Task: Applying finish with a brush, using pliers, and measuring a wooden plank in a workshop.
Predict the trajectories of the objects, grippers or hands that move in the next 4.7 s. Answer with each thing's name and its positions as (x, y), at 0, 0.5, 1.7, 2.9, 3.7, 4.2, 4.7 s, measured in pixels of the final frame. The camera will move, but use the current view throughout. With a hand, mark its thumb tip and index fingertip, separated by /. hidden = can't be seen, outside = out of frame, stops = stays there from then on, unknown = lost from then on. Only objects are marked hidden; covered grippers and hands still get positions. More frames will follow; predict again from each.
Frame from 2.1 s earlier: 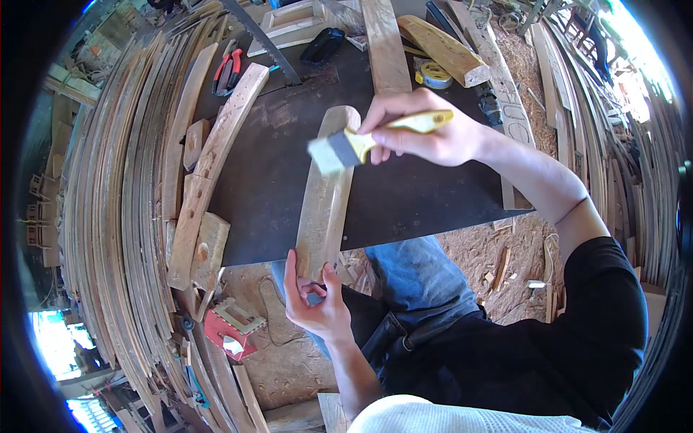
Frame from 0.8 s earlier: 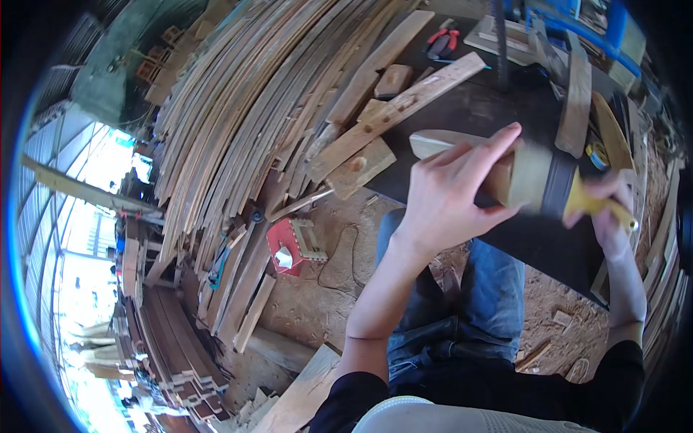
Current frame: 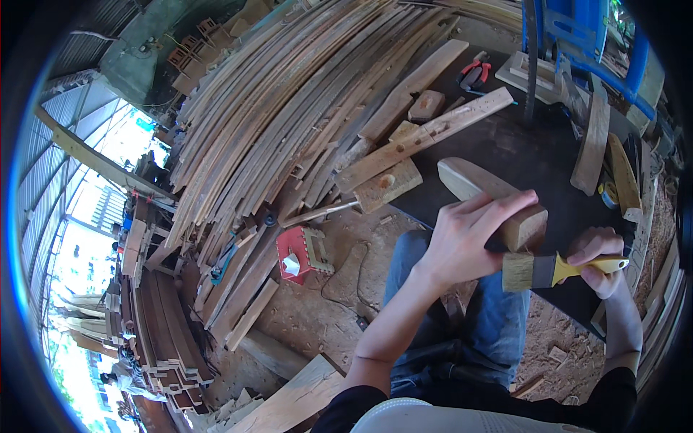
yellow-handled paintbrush: (558, 270) (569, 255) (551, 230) (547, 217) (550, 210) (543, 204) (507, 255)
short smooth wooden piece: (489, 193) (487, 193) (436, 225) (423, 236) (435, 233) (441, 232) (473, 230)
left hand: (521, 247)/(529, 193) (513, 251)/(520, 201) (348, 245)/(347, 196) (357, 251)/(362, 234) (386, 250)/(373, 235) (400, 252)/(384, 237) (440, 279)/(432, 260)
right hand: (589, 273)/(580, 249) (609, 244)/(590, 230) (555, 220)/(548, 228) (555, 209)/(544, 218) (567, 199)/(554, 208) (570, 203)/(555, 204) (528, 267)/(522, 249)

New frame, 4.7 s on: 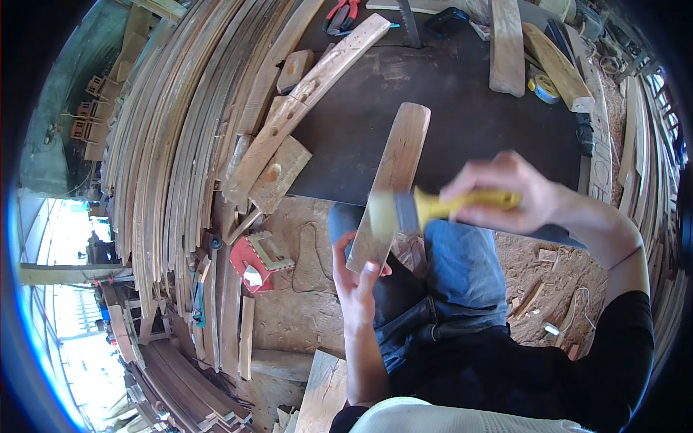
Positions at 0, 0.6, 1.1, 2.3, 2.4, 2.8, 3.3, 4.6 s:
yellow-handled paintbrush: (433, 207) (477, 107) (465, 100) (477, 84) (488, 84) (507, 78) (487, 97) (455, 113)
short smooth wooden piece: (390, 184) (314, 119) (278, 55) (285, 62) stops
long wooden plank with drilled holes: (299, 100) (299, 100) (299, 100) (314, 85) (315, 86) (335, 143) (427, 164) (390, 176)
left hand: (369, 256)/(358, 233) (235, 198)/(261, 175) (253, 82)/(236, 77) (270, 150)/(244, 139) (262, 157)/(236, 145) (275, 234)/(245, 216) (376, 204)/(358, 172) (326, 229)/(301, 199)
right hand: (465, 211)/(450, 193) (498, 127)/(487, 117) (481, 118)/(463, 101) (489, 104)/(479, 88) (500, 96)/(492, 81) (513, 87)/(507, 76) (497, 104)/(488, 92) (343, 12)/(355, 14)

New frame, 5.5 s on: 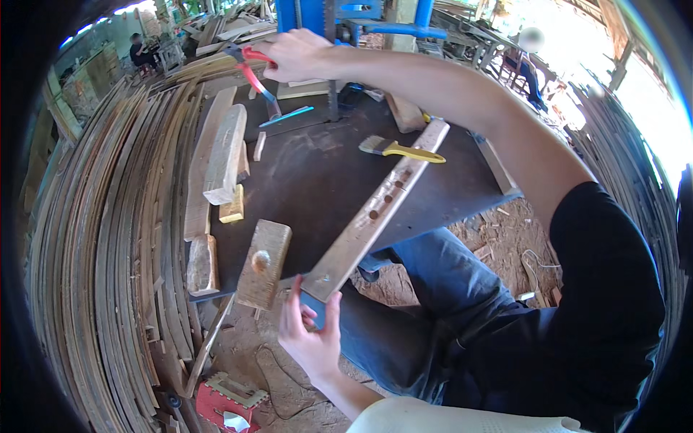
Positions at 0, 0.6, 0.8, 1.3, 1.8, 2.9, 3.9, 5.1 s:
long wooden plank with drilled holes: (377, 211) (350, 269) (350, 269) (350, 269) (350, 269) (350, 269) (350, 269) (387, 242)
red-handled pliers: (252, 69) (355, 272) (368, 279) (364, 234) (359, 257) (356, 261) (333, 225) (359, 245)
left hand: (337, 297)/(299, 281) (400, 302)/(404, 277) (430, 278)/(391, 255) (360, 304)/(365, 298) (364, 281)/(390, 280) (370, 284)/(398, 263) (310, 273)/(283, 274) (287, 303)/(299, 270)
right hand: (267, 71)/(258, 53) (432, 279)/(387, 243) (430, 336)/(378, 279) (394, 232)/(362, 206) (400, 267)/(360, 210) (414, 276)/(360, 218) (373, 214)/(339, 197) (383, 225)/(351, 219)

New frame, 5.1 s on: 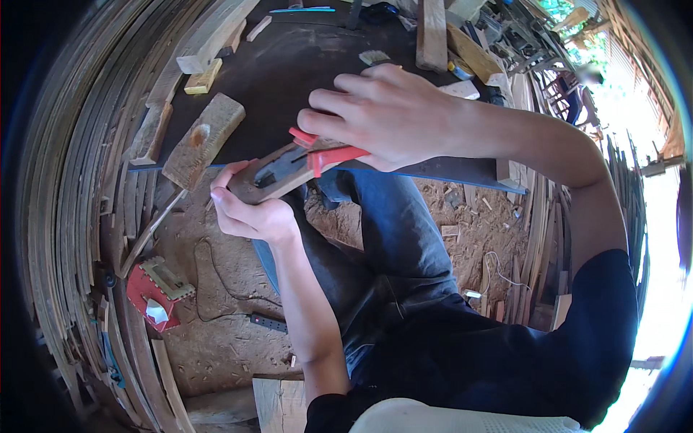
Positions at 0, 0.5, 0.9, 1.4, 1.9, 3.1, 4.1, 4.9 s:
long wooden plank with drilled holes: (330, 152) (369, 139) (346, 135) (352, 163) (372, 177) (366, 160) (352, 165) (344, 138)
red-handled pliers: (314, 155) (313, 144) (336, 178) (338, 164) (327, 150) (316, 166) (294, 145) (292, 170)
left hand: (209, 191)/(239, 161) (213, 203)/(238, 162) (183, 204)/(230, 166) (185, 197)/(230, 162) (191, 203)/(232, 175) (169, 184)/(215, 163) (163, 192)/(211, 166) (175, 199)/(223, 171)
right hand: (349, 144)/(312, 120) (356, 108)/(310, 90) (360, 178)/(356, 134) (354, 164)/(350, 128) (360, 139)/(336, 108) (333, 174)/(330, 130) (334, 138)/(300, 107) (319, 166)/(310, 135)

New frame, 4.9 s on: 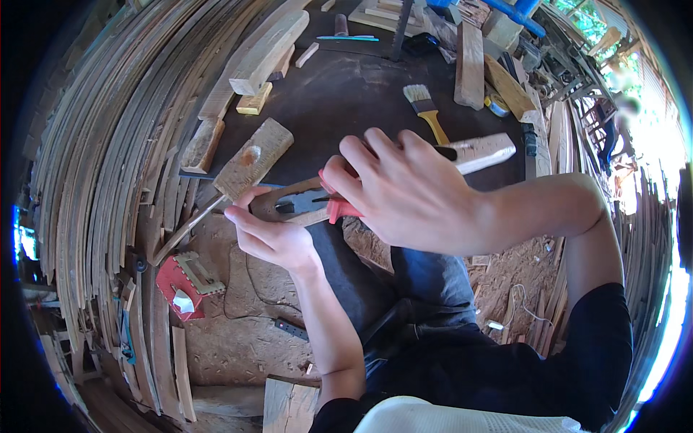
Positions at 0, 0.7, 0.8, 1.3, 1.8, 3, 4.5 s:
long wooden plank with drilled holes: (379, 182) (408, 145) (410, 142) (414, 142) (405, 140) (403, 150) (399, 140)
red-handled pliers: (334, 199) (367, 176) (369, 173) (370, 197) (372, 203) (381, 215) (374, 200)
left hand: (225, 211)/(270, 191) (251, 222)/(285, 191) (253, 222)/(289, 193) (284, 227)/(306, 195) (297, 215)/(308, 191) (308, 219)/(315, 195) (333, 218)/(304, 198)
right hand: (357, 197)/(352, 170) (360, 196)/(350, 171) (358, 197)/(348, 169) (384, 189)/(381, 168) (395, 207)/(397, 178) (396, 234)/(402, 202) (397, 200)/(396, 173)

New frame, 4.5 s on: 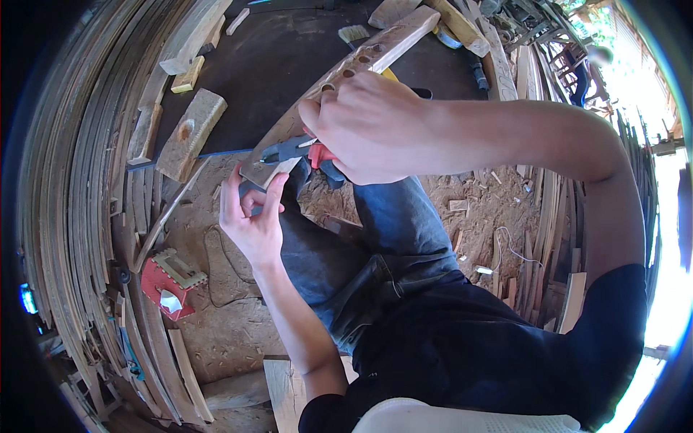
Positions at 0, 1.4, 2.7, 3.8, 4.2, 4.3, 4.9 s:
long wooden plank with drilled holes: (339, 82) (335, 79) (345, 64) (343, 142) (384, 125) (373, 121) (374, 110)
red-handled pliers: (316, 147) (312, 149) (310, 19) (297, 19) stops
yellow tape measure: (448, 36) (448, 36) hidden (436, 6) (467, 46) (462, 55) (419, 137)
left hand: (280, 176)/(248, 162) (267, 170)/(240, 158) (303, 118)/(267, 103) (283, 208)/(243, 187) (324, 157)/(297, 129) (325, 140)/(304, 112) (386, 141)/(375, 123)
right hand: (341, 143)/(334, 113) (333, 155)/(336, 131) (367, 20)/(368, 7) (442, 13)/(438, 7) (482, 44)/(456, 32) (477, 52)/(443, 44) (427, 153)/(420, 114)

